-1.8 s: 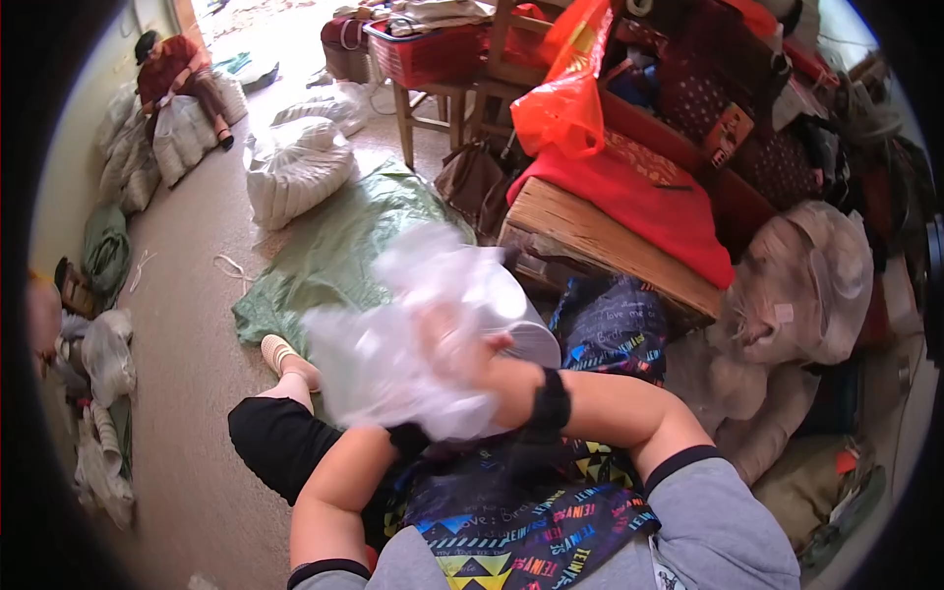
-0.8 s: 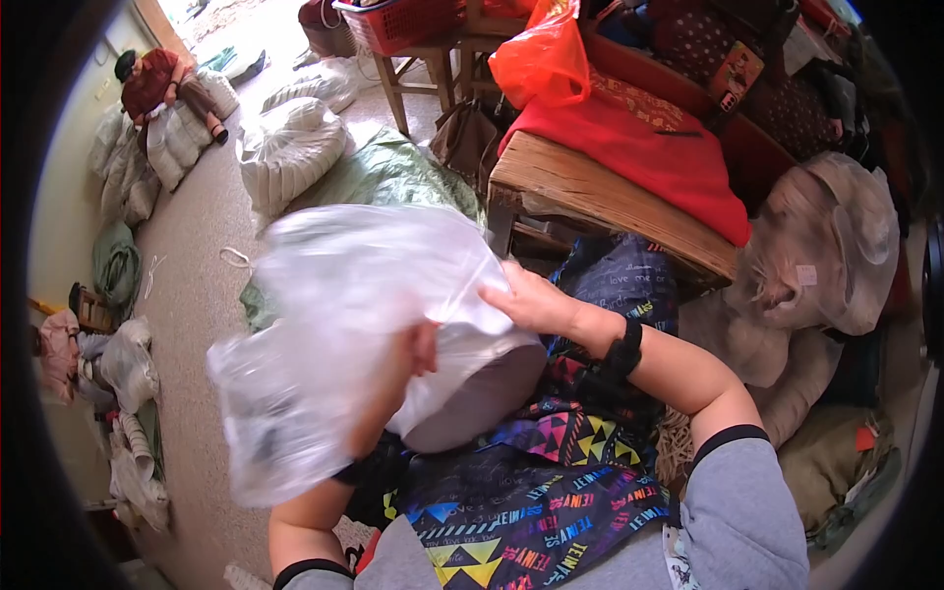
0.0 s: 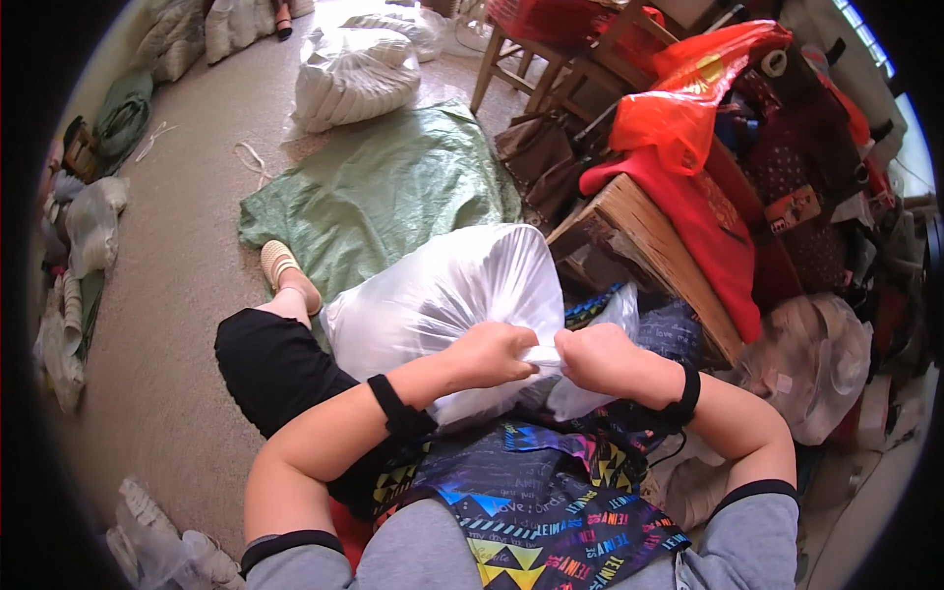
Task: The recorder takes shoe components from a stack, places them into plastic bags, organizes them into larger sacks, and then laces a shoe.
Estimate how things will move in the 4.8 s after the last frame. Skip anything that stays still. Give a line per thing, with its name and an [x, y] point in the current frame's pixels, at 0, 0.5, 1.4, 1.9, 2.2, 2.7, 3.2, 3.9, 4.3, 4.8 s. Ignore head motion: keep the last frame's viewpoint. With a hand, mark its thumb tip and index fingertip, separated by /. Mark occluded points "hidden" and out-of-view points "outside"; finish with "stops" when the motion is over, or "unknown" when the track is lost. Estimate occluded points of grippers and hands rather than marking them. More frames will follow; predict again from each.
clear plastic bag of white shoe parts: [450, 317] [453, 315] [429, 306] [462, 319] [454, 315] [464, 308] [456, 320] [444, 321] [453, 302] [445, 304]
left hand: [528, 371]/[526, 354] [524, 351]/[538, 334] [503, 353]/[516, 314] [496, 394]/[517, 368] [490, 398]/[511, 377] [525, 324]/[525, 334] [517, 319]/[524, 330] [524, 335]/[532, 330] [530, 342]/[532, 331] [550, 362]/[564, 346]
right hand: [562, 365]/[564, 356] [579, 364]/[525, 376] [512, 319]/[497, 314] [531, 320]/[527, 311] [528, 425]/[511, 415] [581, 262]/[575, 246] [546, 313]/[525, 234] [614, 395]/[584, 359] [546, 319]/[544, 313] [530, 361]/[510, 380]

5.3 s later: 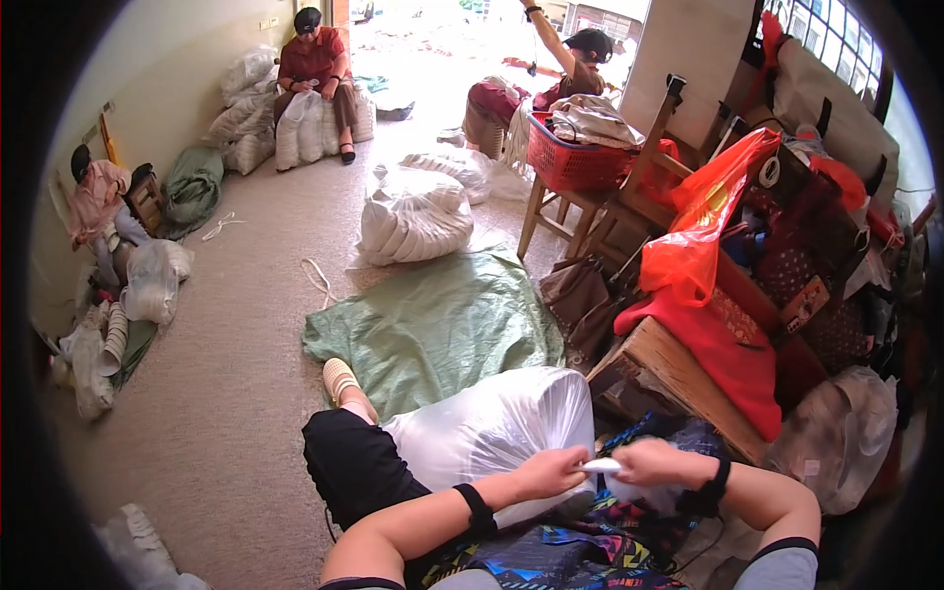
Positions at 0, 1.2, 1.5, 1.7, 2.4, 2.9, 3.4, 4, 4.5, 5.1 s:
clear plastic bag of white shoe parts: [494, 435] [517, 439] [513, 437] [512, 438] [523, 442] [539, 451] [522, 442] [530, 446] [529, 437] [515, 438]
left hand: [583, 479]/[588, 467] [611, 466]/[614, 479] [597, 492]/[589, 494] [605, 483]/[613, 462] [599, 482]/[601, 471] [551, 449]/[555, 442] [541, 456]/[536, 449] [552, 453]/[545, 458] [537, 445]/[546, 458] [533, 476]/[538, 463]
right hand: [613, 487]/[611, 476] [627, 537]/[567, 477] [610, 483]/[599, 455] [614, 479]/[617, 492] [610, 438]/[607, 430] [589, 374]/[593, 372] [581, 448]/[584, 449] [586, 447]/[581, 439] [556, 501]/[562, 495] [556, 467]/[553, 442]

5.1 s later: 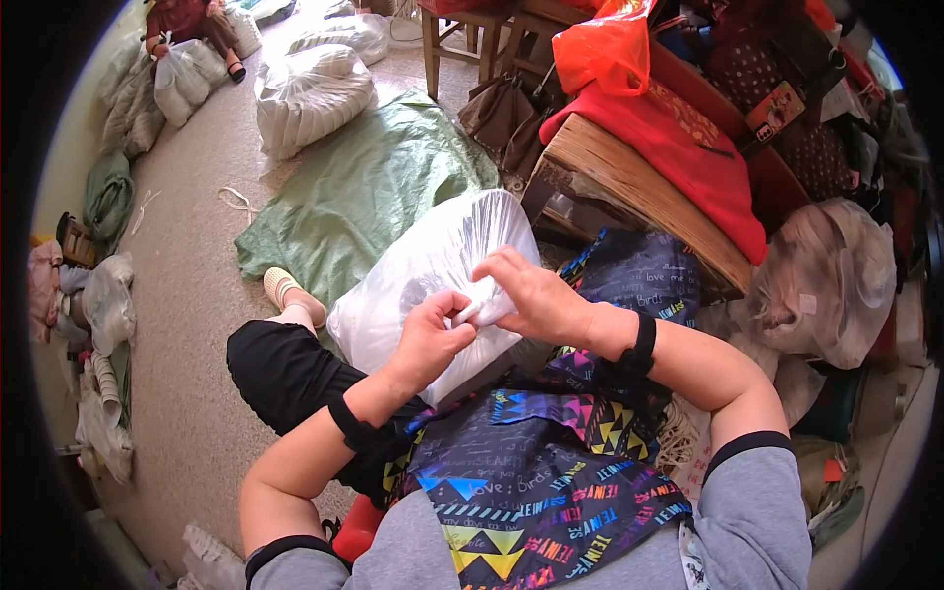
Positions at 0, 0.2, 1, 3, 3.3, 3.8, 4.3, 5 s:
clear plastic bag of white shoe parts: [440, 288] [438, 284] [433, 289] [717, 322] [830, 383] [886, 427] [809, 418] [809, 418]
green woven sack with pink tie: hidden hidden hidden outside outside outside outside [601, 589]
left hand: [475, 328]/[477, 311] [467, 331]/[473, 315] [466, 315]/[468, 302] [720, 291]/[716, 301] [858, 312]/[842, 330] unknown
right hand: [497, 312]/[483, 283] [488, 321]/[471, 298] [486, 315]/[475, 286] unknown

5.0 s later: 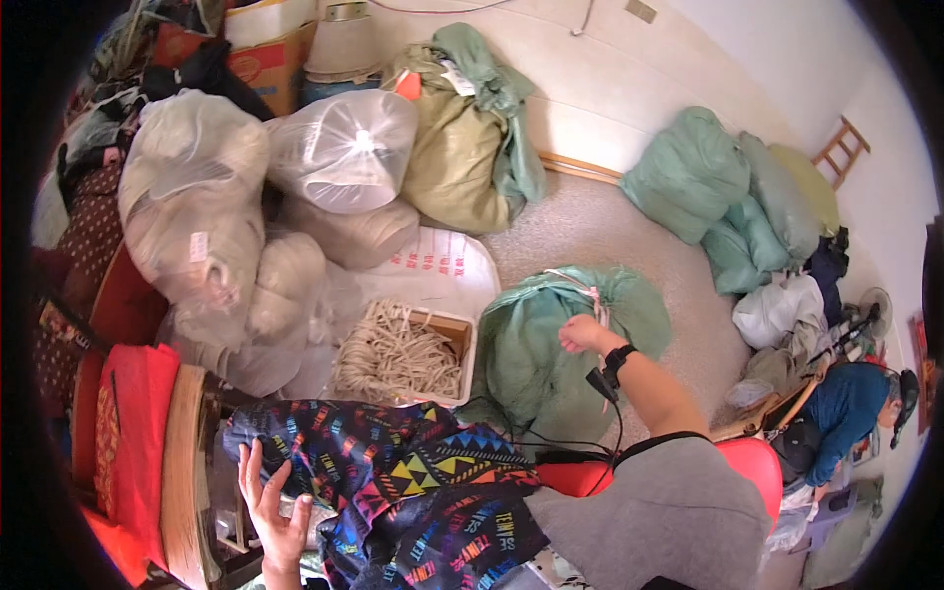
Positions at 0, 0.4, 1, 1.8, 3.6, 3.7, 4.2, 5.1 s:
left hand: [308, 494]/[285, 468] [294, 461]/[282, 443] [276, 462]/[270, 448] unknown
right hand: [560, 330]/[563, 340] [565, 335]/[570, 327] [611, 373]/[622, 372] [612, 330]/[621, 324] [547, 341]/[542, 341] [557, 377]/[552, 368] [572, 386]/[575, 373] [645, 326]/[648, 330]

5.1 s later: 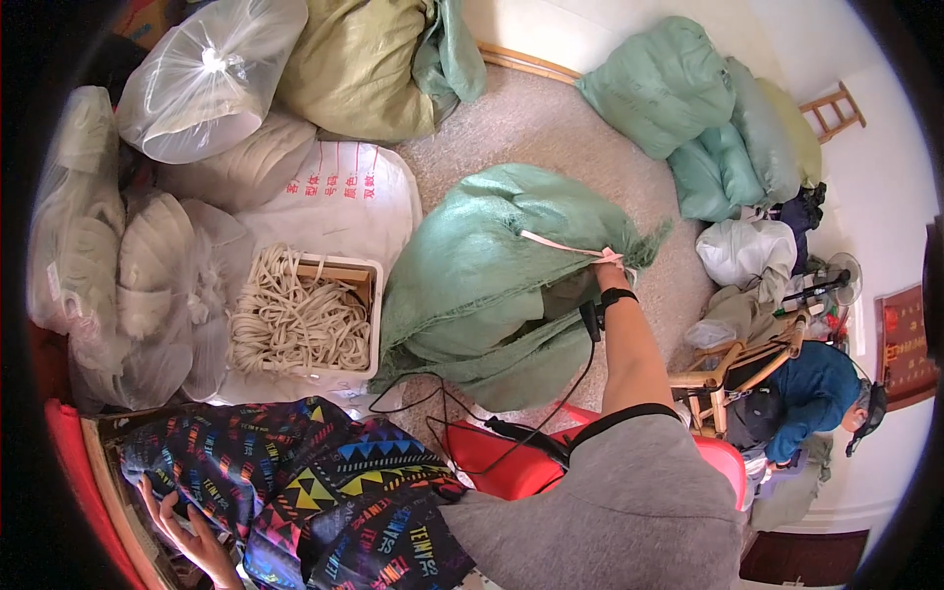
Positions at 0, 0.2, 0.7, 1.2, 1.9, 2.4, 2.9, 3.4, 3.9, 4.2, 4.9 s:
green woven sack with pink tie: [504, 283] [516, 281] [506, 281] [481, 278] [476, 323] [478, 310] [460, 340] [482, 308] [462, 331] [466, 318] [466, 318]
knotted plastic bag of stacked shoe uppers: hidden hidden hidden hidden [507, 306] [507, 306] [507, 306] [507, 306] [507, 306] [506, 354] [512, 345]
left hand: [181, 511]/[171, 499] [181, 513]/[172, 500] [180, 513]/[172, 501] [187, 533]/[174, 520] [193, 518]/[180, 502] [192, 515]/[177, 499] stops
right hand: [594, 253]/[598, 257] [579, 260]/[586, 258] [563, 286]/[558, 291] [547, 275]/[546, 269] [527, 285]/[517, 293] [574, 293]/[583, 287] [542, 397]/[544, 392] [570, 266]/[577, 260] [541, 387]/[553, 380] [511, 366]/[516, 353] [555, 299]/[554, 303]

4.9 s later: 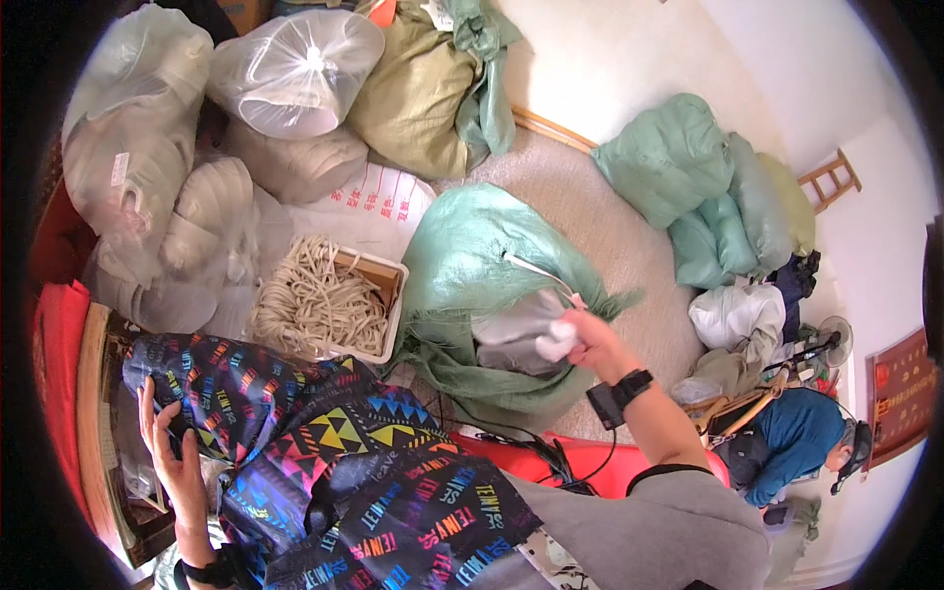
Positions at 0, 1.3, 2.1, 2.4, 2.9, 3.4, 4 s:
knotted plastic bag of stacked shoe uppers: [524, 333] hidden outside outside outside outside hidden
left hand: [179, 443]/[171, 415] [183, 490]/[175, 449] outside outside outside outside outside

